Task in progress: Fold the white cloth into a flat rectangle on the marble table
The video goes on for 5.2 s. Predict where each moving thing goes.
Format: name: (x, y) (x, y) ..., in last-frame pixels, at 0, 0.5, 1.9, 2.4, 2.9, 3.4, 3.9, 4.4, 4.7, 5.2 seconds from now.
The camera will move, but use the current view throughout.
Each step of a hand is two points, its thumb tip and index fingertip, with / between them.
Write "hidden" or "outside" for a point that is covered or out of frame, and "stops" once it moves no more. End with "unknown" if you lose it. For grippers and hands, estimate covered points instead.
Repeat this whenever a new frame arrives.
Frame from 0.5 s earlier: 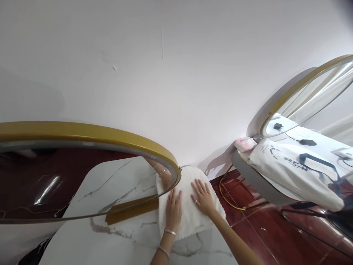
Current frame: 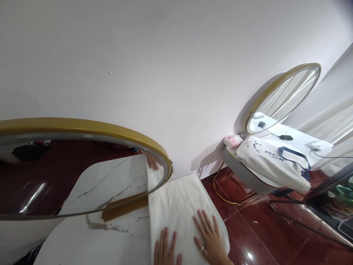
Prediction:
white cloth: (184, 225) (185, 199) (154, 253) (151, 256) outside outside outside outside (89, 253) (85, 262)
left hand: (173, 250)/(175, 233) (179, 217)/(177, 204) (138, 225)/(143, 208) (166, 211)/(161, 196) (144, 219)/(148, 205) (151, 228)/(152, 210) (108, 242)/(112, 224) (99, 229)/(99, 214) (99, 212)/(99, 203) (88, 243)/(82, 230)
right hand: (196, 238)/(194, 218) (195, 206)/(193, 193) outside/(161, 248) outside/(164, 250) outside/(132, 264) outside outside/(107, 264) (105, 228)/(108, 212) unknown

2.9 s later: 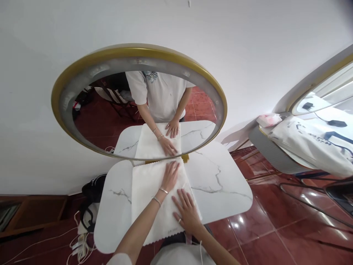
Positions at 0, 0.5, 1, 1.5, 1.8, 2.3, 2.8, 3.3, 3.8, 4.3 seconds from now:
white cloth: (161, 199) (164, 199) (141, 204) (138, 194) (136, 187) (136, 191) (130, 201) (152, 210) (152, 199) (136, 220)
left hand: (176, 173)/(180, 163) (183, 179)/(184, 167) (150, 182)/(152, 171) (141, 173)/(139, 164) (139, 163)/(137, 157) (135, 181)/(129, 172) (119, 201)/(113, 192) (147, 220)/(142, 206) (146, 207)/(141, 194) (130, 231)/(126, 217)
right hand: (175, 213)/(173, 197) (174, 222)/(172, 203) (154, 211)/(154, 194) (146, 174)/(147, 163) unknown

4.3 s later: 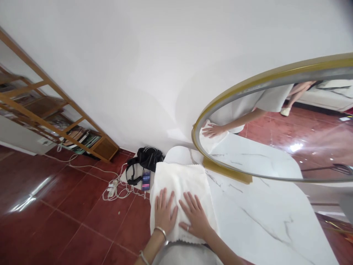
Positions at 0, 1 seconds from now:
white cloth: (182, 200) (262, 224)
left hand: (174, 206)/(174, 192) (255, 208)/(303, 210)
right hand: (180, 224)/(179, 202) (226, 209)/(233, 194)

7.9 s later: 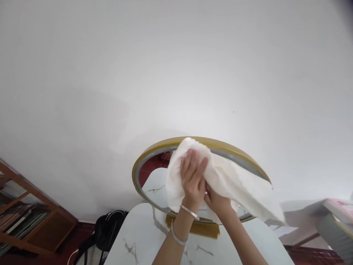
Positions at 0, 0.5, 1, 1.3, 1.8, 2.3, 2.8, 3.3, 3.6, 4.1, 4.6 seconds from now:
white cloth: (215, 177) (185, 226) outside outside outside outside outside outside outside outside outside
left hand: (199, 171)/(207, 158) (168, 231)/(162, 213) outside outside outside outside outside outside/(232, 260) outside outside outside/(235, 263)

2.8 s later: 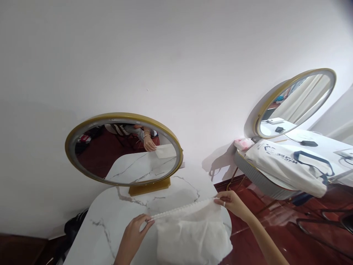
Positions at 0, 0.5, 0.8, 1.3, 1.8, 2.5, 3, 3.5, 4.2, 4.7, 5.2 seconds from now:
white cloth: (192, 233) (191, 202) (193, 189) (196, 232) (196, 217) (191, 216) (187, 199) (193, 208) (193, 199) (193, 189) (199, 211)
left hand: (154, 220)/(150, 228) (149, 186)/(151, 188) (147, 200)/(147, 202) (146, 216)/(144, 223) (177, 205)/(178, 198) (179, 193)/(174, 184) (178, 175)/(177, 179) (181, 206)/(182, 193) (187, 214)/(186, 199) (189, 199)/(186, 187) (194, 229)/(192, 211)
right hand: (214, 200)/(214, 204) (220, 169)/(222, 170) (236, 181)/(237, 181) (243, 197)/(246, 195) (203, 197)/(201, 187) (184, 194)/(182, 185) (181, 174)/(182, 170) (198, 204)/(196, 191) (203, 193)/(200, 183) (201, 184)/(199, 175) (211, 214)/(210, 198)

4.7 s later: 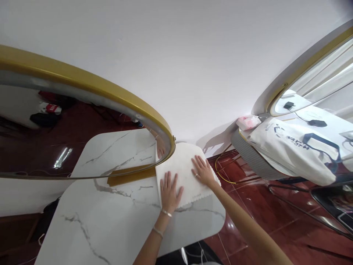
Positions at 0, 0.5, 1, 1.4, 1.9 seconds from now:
white cloth: (185, 175) (191, 200) (188, 195) (178, 212) (176, 213)
left hand: (180, 186)/(177, 174) (185, 217)/(184, 202) (181, 211)/(179, 195) (170, 234)/(168, 218) (159, 188)/(159, 176)
right hand: (194, 169)/(192, 159) (203, 201)/(204, 187) (198, 196)/(199, 183) (189, 212)/(188, 198) (178, 241)/(172, 220)

